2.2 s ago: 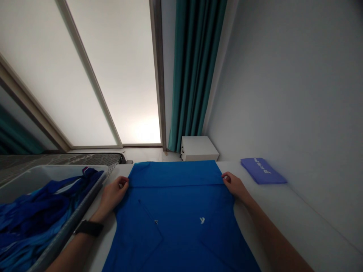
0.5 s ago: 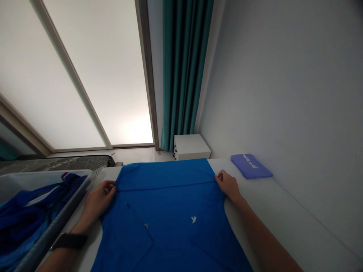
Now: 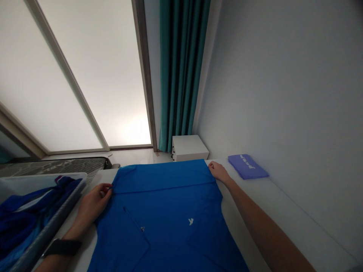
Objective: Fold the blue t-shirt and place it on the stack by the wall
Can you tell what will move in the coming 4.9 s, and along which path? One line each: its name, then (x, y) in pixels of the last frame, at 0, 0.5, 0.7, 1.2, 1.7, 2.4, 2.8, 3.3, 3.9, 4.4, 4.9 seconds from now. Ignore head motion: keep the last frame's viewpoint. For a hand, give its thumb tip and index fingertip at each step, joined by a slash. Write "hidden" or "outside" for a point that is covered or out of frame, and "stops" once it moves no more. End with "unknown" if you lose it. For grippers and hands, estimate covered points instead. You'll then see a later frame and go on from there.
blue t-shirt: (166, 217) (166, 216) (166, 217) (165, 216) (166, 217) (169, 217) (166, 214) (165, 209) stops
left hand: (112, 190)/(111, 187) (111, 190)/(111, 188) (111, 190)/(111, 188) (111, 190)/(111, 187) (111, 190)/(111, 187) (111, 191)/(113, 188) (110, 192)/(114, 189) (110, 193)/(114, 191) (109, 193)/(111, 190) (104, 190)/(109, 187) (118, 167)/(120, 170)
right hand: (210, 166)/(209, 169) (203, 159)/(204, 161) (204, 158)/(204, 160) (209, 169)/(209, 167) (199, 174)/(199, 165) (164, 180)/(163, 169) (134, 172)/(125, 171) (126, 167)/(121, 172) (127, 163)/(124, 162) (127, 192)/(123, 183) (123, 198)/(120, 187)

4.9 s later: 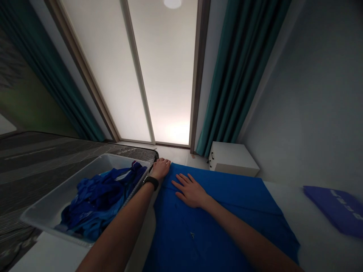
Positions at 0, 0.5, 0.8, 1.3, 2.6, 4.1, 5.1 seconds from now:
left hand: (170, 163)/(171, 166) (173, 162)/(172, 165) (172, 161)/(173, 166) (174, 163)/(173, 166) (174, 163)/(173, 165) (182, 173)/(178, 164) (182, 173)/(178, 163)
right hand: (175, 193)/(172, 182) (176, 194)/(172, 182) (172, 188)/(172, 184) (170, 186)/(169, 186) (239, 186)/(242, 176) (243, 187)/(247, 177) (250, 186)/(254, 178)

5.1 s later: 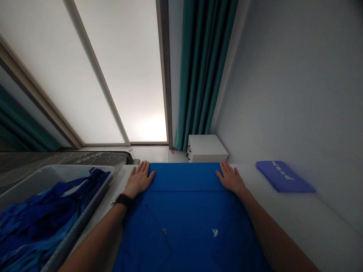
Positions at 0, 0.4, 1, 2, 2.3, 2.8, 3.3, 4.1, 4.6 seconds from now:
left hand: (154, 172)/(149, 162) (145, 166)/(143, 161) (144, 162)/(143, 164) (146, 163)/(144, 164) (146, 162)/(145, 165) (144, 162)/(142, 164) (140, 156)/(140, 157) (143, 158)/(143, 158) (140, 156)/(140, 155)
right hand: (217, 172)/(221, 163) (217, 172)/(221, 164) (217, 172)/(221, 164) (226, 162)/(225, 166) (227, 162)/(224, 163) (229, 159)/(228, 160) (233, 155)/(231, 155) (228, 157)/(226, 156) (232, 154)/(230, 153)

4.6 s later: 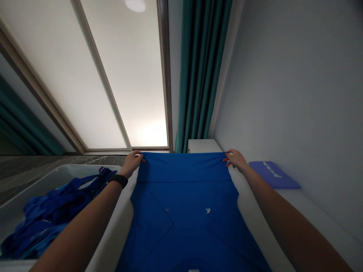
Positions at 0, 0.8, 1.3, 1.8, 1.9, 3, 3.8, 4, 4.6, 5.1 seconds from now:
blue t-shirt: (187, 209) (190, 240) (189, 240) (189, 240) (189, 240) (189, 240) (188, 241) (188, 241) (188, 239) (190, 234)
left hand: (144, 156)/(144, 156) (131, 183)/(132, 182) (133, 204)/(129, 202) (130, 202)/(128, 198) (130, 202)/(128, 197) (131, 203)/(130, 197) (126, 203)/(129, 198) (122, 202)/(128, 198) (126, 201)/(129, 196) (135, 186)/(139, 181)
right hand: (226, 155)/(224, 154) (247, 187)/(246, 185) (247, 207)/(247, 208) (248, 209)/(244, 201) (248, 210)/(243, 202) (241, 207)/(237, 204) (144, 213)/(139, 210) (131, 218)/(132, 208) (144, 188)/(145, 191) (149, 175)/(149, 176)

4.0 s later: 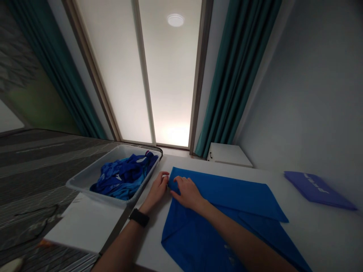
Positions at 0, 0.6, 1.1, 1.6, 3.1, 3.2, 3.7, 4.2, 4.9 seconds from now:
left hand: (167, 176)/(170, 176) (169, 178)/(170, 175) (172, 169)/(175, 166) (174, 168)/(175, 167) (174, 166)/(174, 166) (173, 167)/(174, 166) (169, 166)/(172, 163) (183, 176)/(183, 166) (183, 181)/(180, 170)
right hand: (173, 191)/(174, 183) (183, 170)/(184, 173) (188, 161)/(187, 162) (178, 174)/(177, 173) (170, 197)/(166, 187) (169, 200)/(165, 188) (180, 184)/(178, 173) (185, 181)/(185, 171) (193, 181)/(194, 171)

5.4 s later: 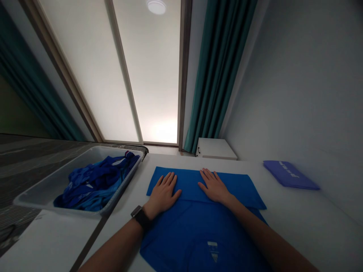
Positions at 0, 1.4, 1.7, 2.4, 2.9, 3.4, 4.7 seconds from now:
left hand: (181, 190)/(178, 176) (173, 181)/(169, 169) (201, 188)/(200, 173) (259, 206)/(256, 195) (266, 203)/(263, 204) (242, 171)/(242, 174) (246, 192)/(245, 187)

